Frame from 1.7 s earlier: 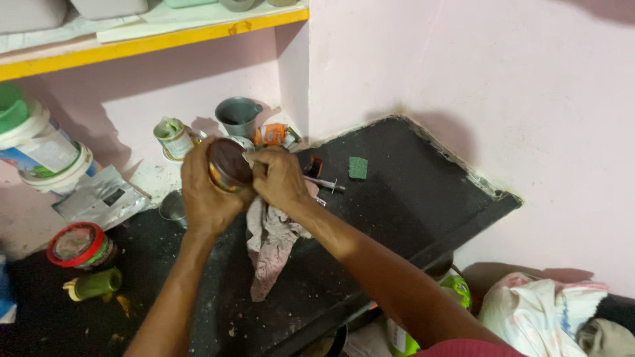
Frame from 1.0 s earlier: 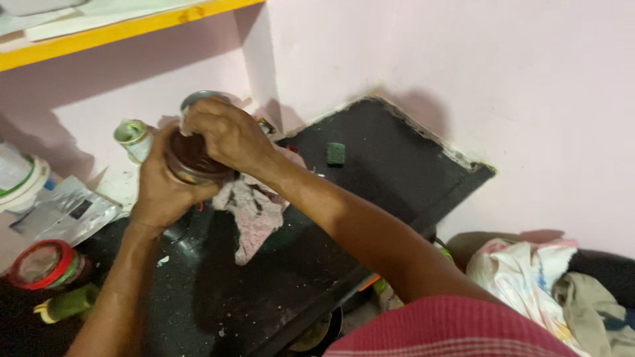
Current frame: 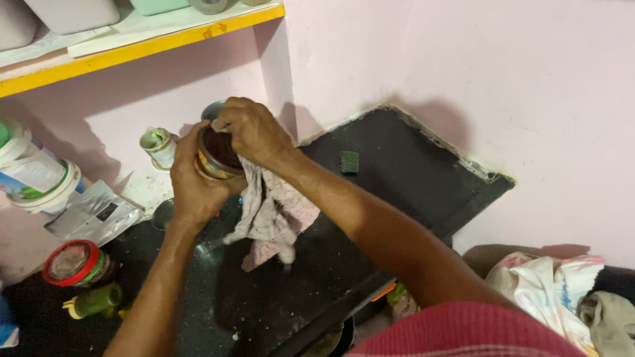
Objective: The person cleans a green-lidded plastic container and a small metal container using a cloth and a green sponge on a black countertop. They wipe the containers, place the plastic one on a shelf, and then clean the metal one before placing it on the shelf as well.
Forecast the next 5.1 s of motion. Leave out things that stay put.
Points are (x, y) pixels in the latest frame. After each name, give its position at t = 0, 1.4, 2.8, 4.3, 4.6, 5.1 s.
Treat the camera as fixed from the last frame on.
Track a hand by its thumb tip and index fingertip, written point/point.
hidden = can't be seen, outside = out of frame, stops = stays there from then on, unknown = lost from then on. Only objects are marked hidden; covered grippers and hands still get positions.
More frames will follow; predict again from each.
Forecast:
clear jar with brown lid: (218, 155) (167, 113) (141, 1) (132, 11) (128, 8) (123, 10)
pink cloth: (272, 213) (263, 201) (248, 211) stops
left hand: (244, 177)/(205, 124) (183, 115)/(118, 93) (139, 7)/outside (103, 22)/outside (107, 36)/outside (116, 50)/(108, 27)
right hand: (227, 123)/(218, 127) (243, 147)/(246, 134) (153, 25)/outside (128, 33)/outside (122, 34)/outside (153, 53)/(149, 7)

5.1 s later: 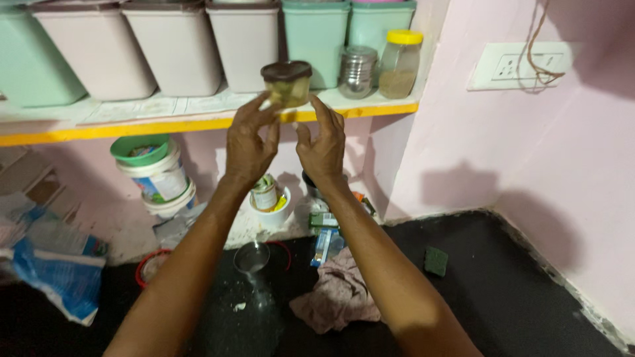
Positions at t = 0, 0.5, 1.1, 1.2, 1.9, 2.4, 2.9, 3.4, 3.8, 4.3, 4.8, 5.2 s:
pink cloth: (335, 296) (335, 296) (335, 296) (335, 296) (335, 296) (398, 321) stops
small round container with red-rimmed lid: (154, 269) (154, 269) (154, 269) (153, 263) (252, 301) (367, 314) (393, 316) (346, 304) (316, 301) (312, 307) (323, 305) (345, 310)
green scouring sponge: (435, 262) (435, 262) (435, 262) (435, 262) (435, 262) (435, 262) (438, 254) (353, 277) (315, 273) (310, 282) (341, 276) (347, 291)
left hand: (276, 122)/(278, 105) (269, 244)/(257, 222) (190, 276)/(158, 237) (185, 281)/(158, 242) (285, 298)/(257, 265) (363, 315)/(342, 278) (377, 318)/(338, 274) (345, 308)/(311, 273) (323, 303)/(288, 271) (322, 308)/(294, 276) (310, 294)/(288, 265) (326, 292)/(316, 266)
right hand: (299, 127)/(312, 95) (279, 246)/(279, 228) (195, 307)/(186, 281) (195, 313)/(184, 290) (299, 279)/(312, 250) (397, 303)/(392, 294) (424, 275)/(423, 249) (366, 280)/(355, 267) (329, 278)/(318, 266) (325, 293)/(314, 285) (347, 276)/(344, 266) (350, 295)/(348, 282)

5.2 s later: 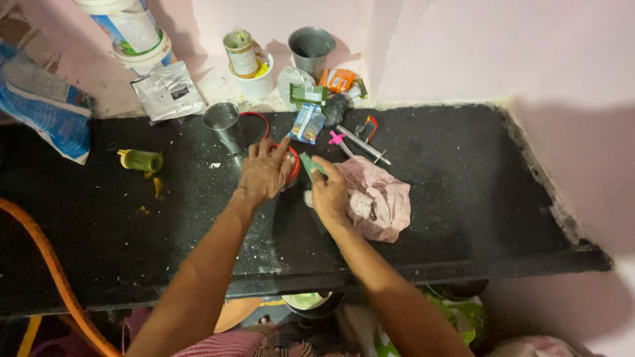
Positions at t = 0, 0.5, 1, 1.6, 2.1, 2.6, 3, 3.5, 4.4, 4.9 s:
small round container with red-rimmed lid: (287, 166) (284, 178) (276, 174) (271, 169) (277, 167) (276, 164) (282, 164) stops
green scouring sponge: (311, 165) (285, 153) (275, 166) (268, 171) (275, 167) (281, 159) (311, 159) (295, 178) (302, 181) (305, 154)
left hand: (290, 163)/(285, 139) (278, 161)/(274, 142) (262, 155)/(272, 155) (260, 152)/(271, 149) (284, 191)/(279, 142) (284, 190)/(282, 143) (289, 188)/(286, 142) (279, 184)/(292, 137) (282, 190)/(298, 141) (288, 177)/(286, 136)
right hand: (314, 170)/(315, 158) (295, 166)/(289, 147) (285, 184)/(271, 164) (265, 185)/(263, 170) (266, 183)/(263, 167) (268, 176)/(276, 161) (312, 170)/(315, 157) (284, 191)/(293, 179) (299, 182)/(302, 168) (307, 164)/(309, 154)

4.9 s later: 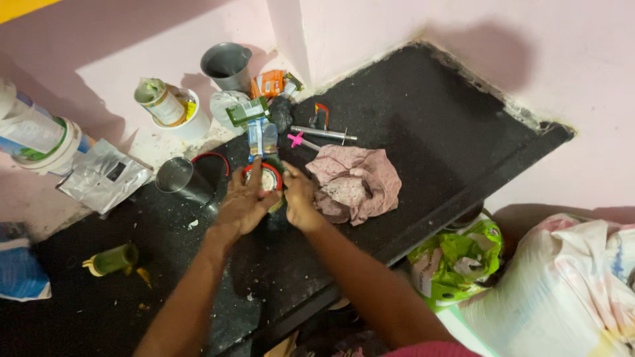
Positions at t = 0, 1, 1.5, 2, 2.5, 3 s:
green scouring sponge: (277, 166) (277, 180) (269, 175) (274, 180) (279, 186) (270, 171)
left hand: (279, 195)/(255, 157) (247, 173)/(228, 183) (262, 178)/(254, 153) (272, 176)/(248, 155) (267, 171)/(241, 171) (279, 184)/(250, 156)
right hand: (286, 174)/(282, 164) (275, 196)/(278, 182) (274, 186)/(268, 175) (273, 206)/(275, 182) (277, 204)/(281, 186) (275, 187)/(273, 176)

